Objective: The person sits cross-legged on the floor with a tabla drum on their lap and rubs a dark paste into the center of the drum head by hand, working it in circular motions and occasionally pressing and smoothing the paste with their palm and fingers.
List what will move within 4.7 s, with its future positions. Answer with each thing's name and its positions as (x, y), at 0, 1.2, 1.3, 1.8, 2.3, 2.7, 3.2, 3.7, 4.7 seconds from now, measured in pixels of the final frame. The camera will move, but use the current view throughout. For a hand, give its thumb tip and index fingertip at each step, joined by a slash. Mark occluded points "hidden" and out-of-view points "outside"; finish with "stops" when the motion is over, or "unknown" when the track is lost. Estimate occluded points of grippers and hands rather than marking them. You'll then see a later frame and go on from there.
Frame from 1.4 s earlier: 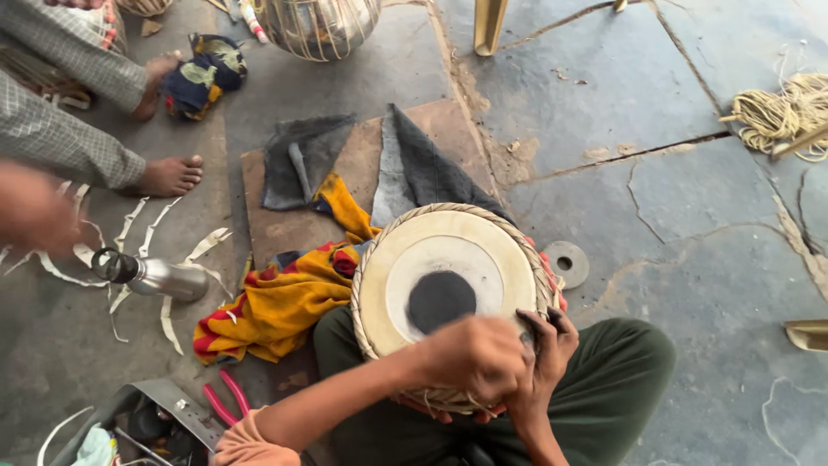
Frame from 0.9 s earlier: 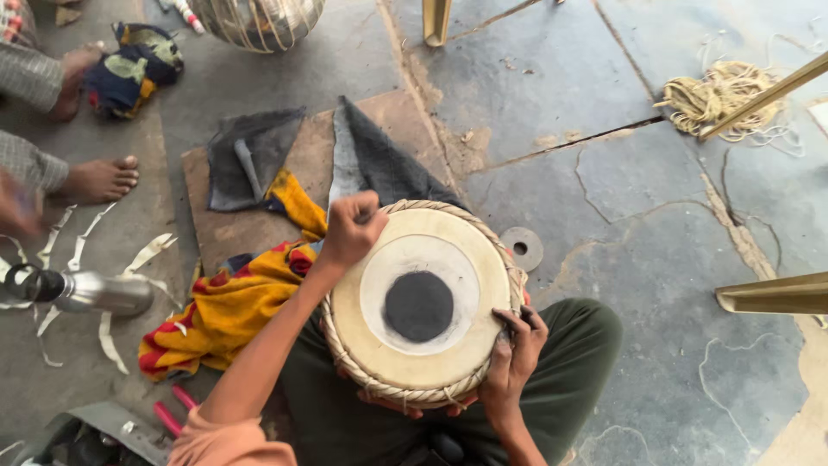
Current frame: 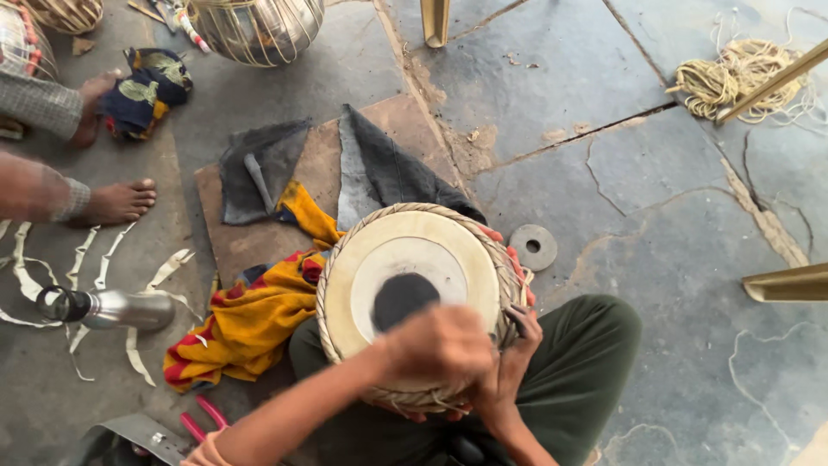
tabla drum with cream head and black center: (414, 300) (448, 311) (448, 310) (452, 310) (452, 311) (458, 293) (466, 287) (467, 286) (470, 277)
small dark polishing stone: hidden hidden (456, 331) (414, 317) (407, 325) hidden hidden hidden hidden
left hand: (452, 334)/(443, 336) (477, 329)/(469, 335) (460, 314)/(450, 322) (372, 362)/(355, 331) (395, 367)/(358, 340) (416, 352)/(380, 319) (433, 339)/(402, 305) (430, 329)/(394, 302) (438, 323)/(405, 303)
right hand: (489, 349)/(513, 315) (528, 354)/(541, 328) (523, 350)/(545, 330) (395, 328)/(409, 284) (382, 328)/(392, 287) (432, 282)/(428, 258) (438, 268)/(427, 238) (454, 205)/(460, 200) (437, 278)/(428, 254)

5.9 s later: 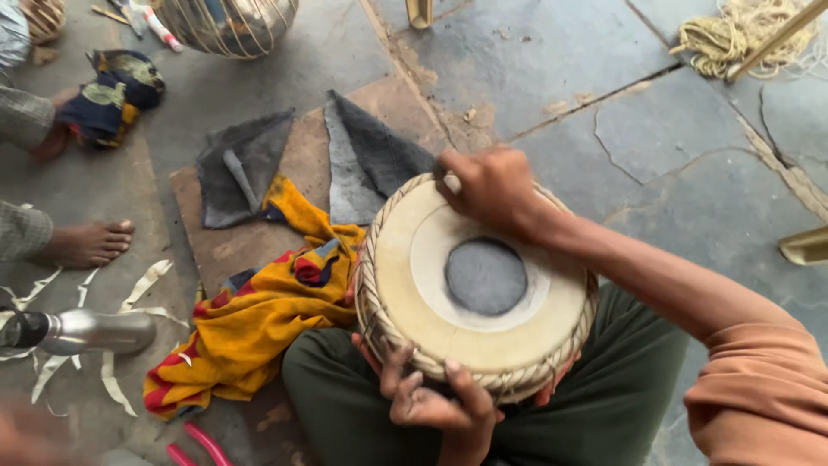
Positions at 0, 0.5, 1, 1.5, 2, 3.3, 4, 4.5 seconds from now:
tabla drum with cream head and black center: (479, 281) (480, 280) (476, 300) (467, 308) (469, 316) (471, 309) (459, 313) (460, 315)
small dark polishing stone: hidden hidden hidden hidden hidden hidden (446, 390) (418, 284)
left hand: (453, 357)/(425, 377) (472, 375)/(435, 391) (440, 379)/(409, 389) (401, 390)/(372, 386) (402, 387)/(359, 376) (397, 389)/(359, 358) (457, 370)/(431, 358) (433, 290)/(428, 285)
right hand: (435, 204)/(434, 184) (412, 303)/(401, 287) (434, 265)/(427, 230) (444, 382)/(434, 371) (430, 254)/(422, 240) (427, 272)/(422, 242) (480, 264)/(478, 198) (511, 209)/(512, 175)

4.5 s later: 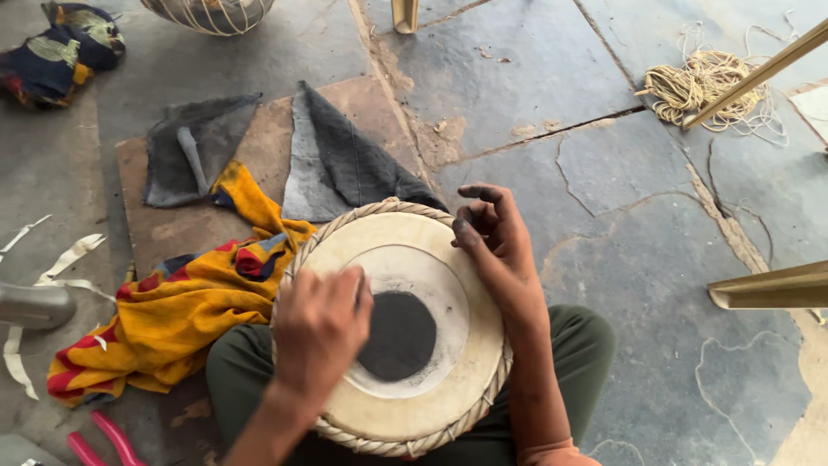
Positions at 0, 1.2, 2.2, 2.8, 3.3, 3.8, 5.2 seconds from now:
left hand: (372, 298)/(366, 292) (412, 286)/(400, 288) (402, 317)/(388, 321) (394, 301)/(380, 304) (446, 431)/(439, 420) (418, 325)/(402, 324) (442, 419)/(433, 416)
right hand: (458, 226)/(464, 192) (470, 221)/(464, 200) (459, 220)/(455, 200) (459, 218)/(455, 198) (459, 223)/(453, 203) stops

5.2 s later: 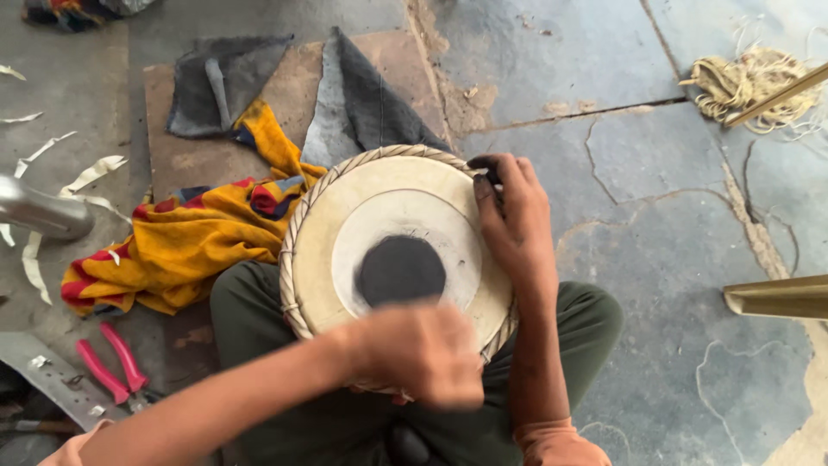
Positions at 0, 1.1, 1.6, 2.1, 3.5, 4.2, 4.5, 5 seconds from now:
left hand: (441, 369)/(433, 364) (455, 303)/(434, 294) (452, 350)/(439, 345) (447, 326)/(434, 329) (403, 237)/(388, 232) (406, 260)/(399, 258) (448, 362)/(434, 362) (417, 248)/(406, 249)
right hand: (481, 183)/(480, 163) (481, 184)/(479, 164) (480, 184)/(478, 166) (485, 180)/(477, 167) (496, 192)/(491, 177) (476, 196)/(476, 179) (488, 181)/(499, 154) (490, 178)/(495, 154)

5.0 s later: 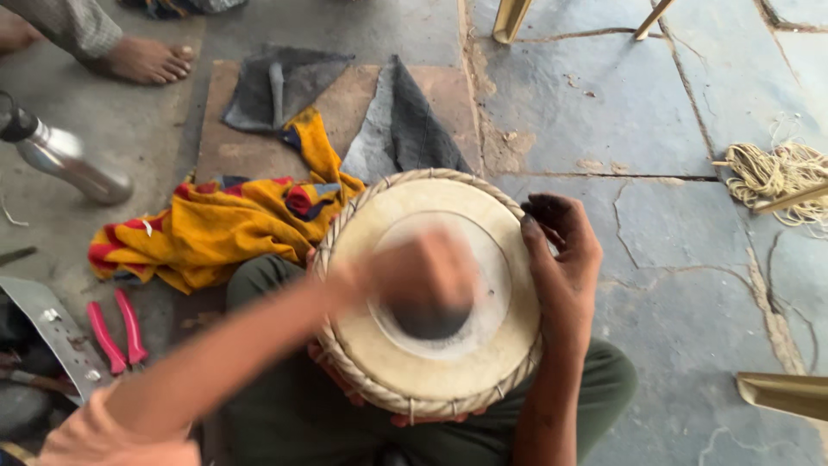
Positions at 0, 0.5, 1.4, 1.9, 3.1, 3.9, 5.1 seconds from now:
left hand: (448, 273)/(437, 272) (451, 293)/(440, 291) (473, 406)/(468, 400) (436, 239)/(431, 237) (458, 356)/(458, 352) (466, 375)/(465, 369) (454, 339)/(452, 333)
right hand: (530, 219)/(538, 197) (520, 220)/(528, 194) (514, 223)/(521, 205) (506, 225)/(514, 203) stops

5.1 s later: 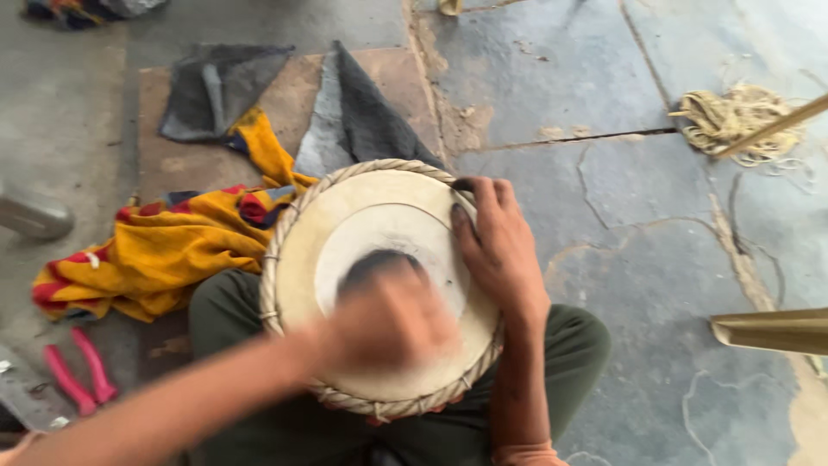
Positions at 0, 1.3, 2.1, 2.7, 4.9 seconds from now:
tabla drum with cream head and black center: (384, 289) (407, 274) stops
small dark polishing stone: hidden hidden hidden (404, 137) (400, 158)
left hand: (424, 331)/(421, 325) (464, 322)/(457, 313) (452, 232)/(444, 224) (432, 131)/(419, 139) (423, 164)/(413, 158)
right hand: (458, 211)/(462, 184) (485, 210)/(483, 186) (489, 213)/(486, 194) (458, 260)/(454, 209) (494, 366)/(523, 337)

